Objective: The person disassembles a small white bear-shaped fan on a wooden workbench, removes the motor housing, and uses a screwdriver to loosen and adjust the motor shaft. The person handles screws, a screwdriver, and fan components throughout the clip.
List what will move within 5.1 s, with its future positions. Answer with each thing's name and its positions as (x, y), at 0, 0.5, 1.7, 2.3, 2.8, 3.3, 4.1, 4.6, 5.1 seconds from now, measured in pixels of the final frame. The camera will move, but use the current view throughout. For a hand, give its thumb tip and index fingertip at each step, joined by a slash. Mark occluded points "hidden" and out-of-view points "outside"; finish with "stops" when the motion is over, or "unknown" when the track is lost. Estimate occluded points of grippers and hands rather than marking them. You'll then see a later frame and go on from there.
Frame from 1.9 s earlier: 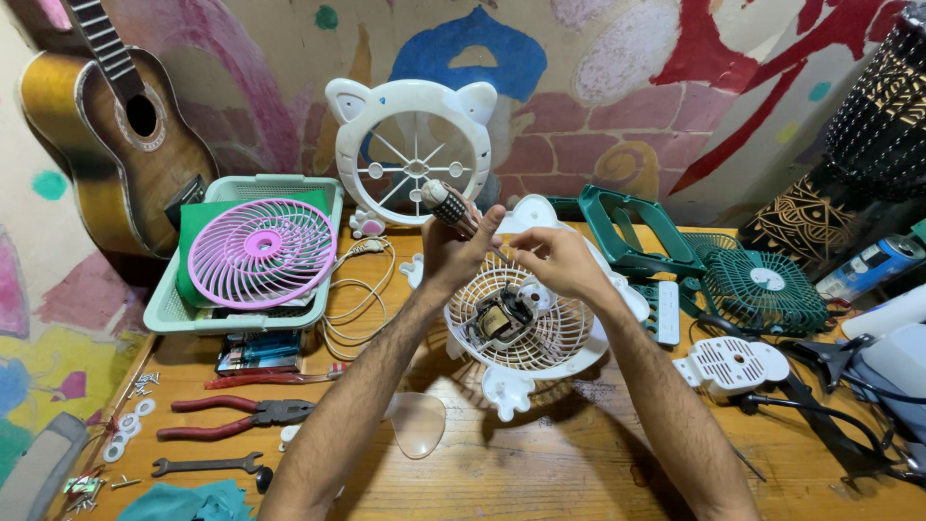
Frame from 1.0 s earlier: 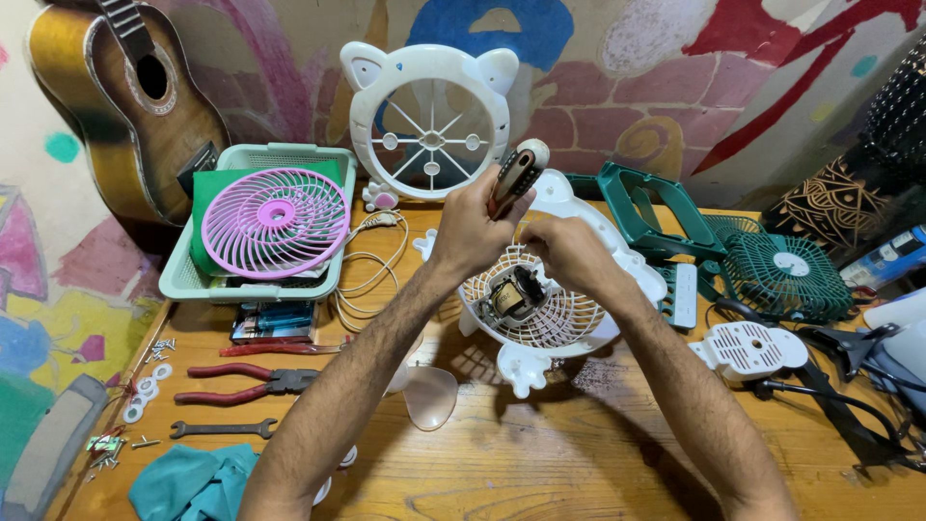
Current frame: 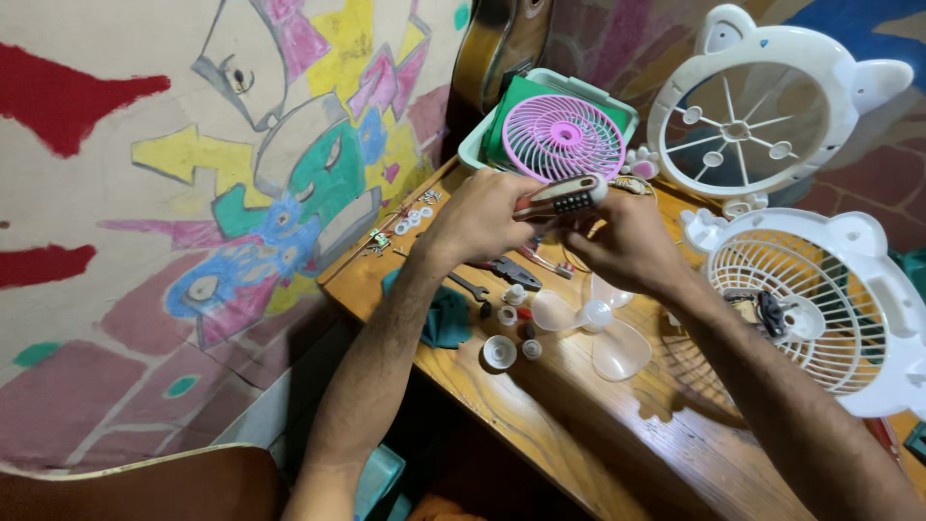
screwdriver with red, white and black handle: (557, 200) (400, 208) (400, 206) (616, 199) (922, 277) outside outside outside (914, 316)
left hand: (539, 224)/(557, 202) (404, 231)/(391, 216) (403, 226)/(389, 223) (603, 227)/(609, 197) (791, 319)/(828, 288) (745, 340)/(793, 312) (735, 364)/(782, 325) (736, 360)/(780, 327) (741, 360)/(783, 321)
right hand: (566, 235)/(558, 223) (423, 234)/(422, 226) (423, 233)/(420, 216) (621, 192)/(616, 198) outside outside outside (925, 303)/outside (891, 306)/outside

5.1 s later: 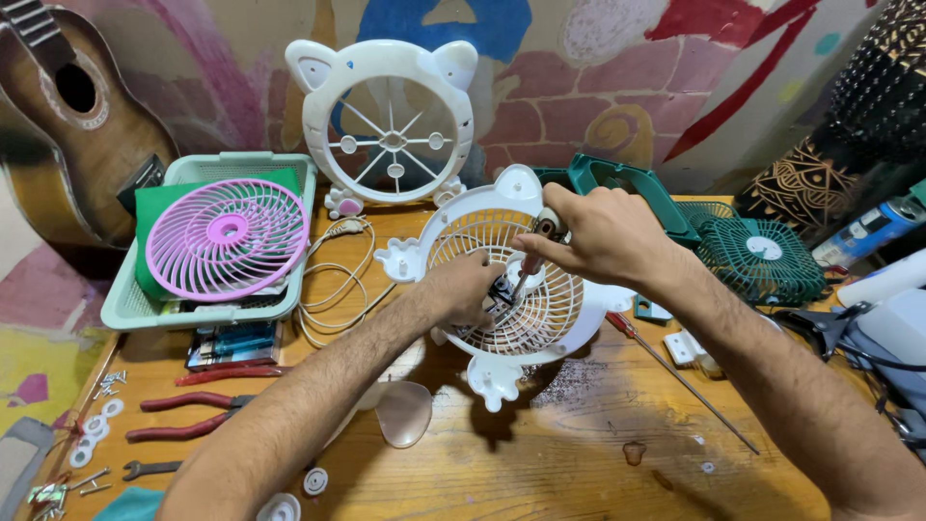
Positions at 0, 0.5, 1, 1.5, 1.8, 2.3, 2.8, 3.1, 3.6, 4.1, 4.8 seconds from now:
screwdriver with red, white and black handle: (537, 246) (535, 244) (527, 249) (534, 250) (528, 254) (530, 242) (543, 231) (539, 224) (551, 228) (561, 223) (539, 238)
left hand: (488, 331)/(498, 276) (490, 332)/(491, 280) (490, 333)/(492, 277) (491, 332)/(494, 278) (491, 333)/(496, 276) (532, 270)/(530, 254) (560, 258)/(535, 225) (567, 255)/(558, 205) (543, 253)/(561, 228) (566, 267)/(553, 232) (545, 282)/(536, 256)
right hand: (518, 249)/(561, 224) (528, 257)/(525, 231) (504, 249)/(530, 229) (536, 256)/(524, 228) (515, 249)/(497, 221) (508, 250)/(496, 204) (524, 208)/(574, 186) (529, 216)/(545, 192) (567, 213)/(555, 181) (542, 230)/(564, 192) (526, 253)/(532, 214)

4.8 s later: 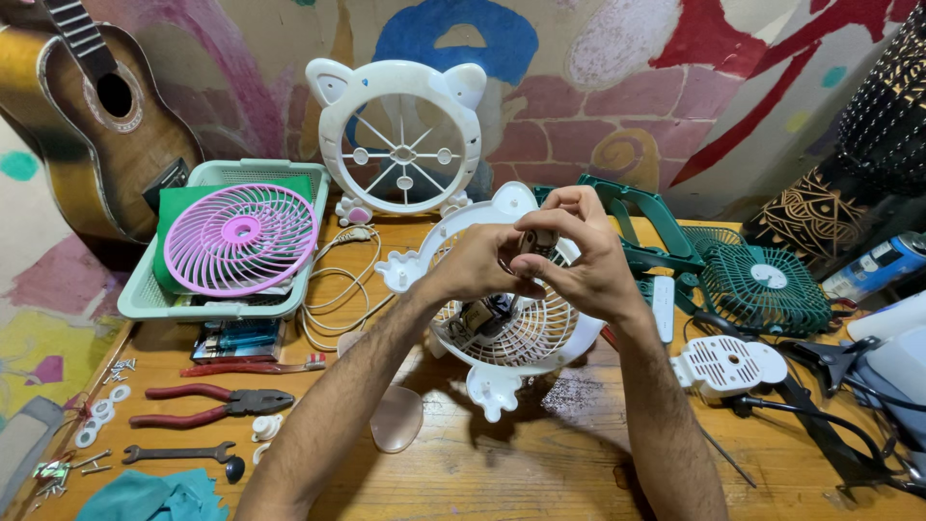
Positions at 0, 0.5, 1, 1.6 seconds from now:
left hand: (537, 295)/(529, 269) (540, 295)/(552, 257) (553, 299)/(535, 257) (527, 285)/(532, 263)
right hand: (515, 266)/(522, 228) (539, 251)/(532, 208) (513, 253)/(530, 217) (517, 268)/(519, 218)

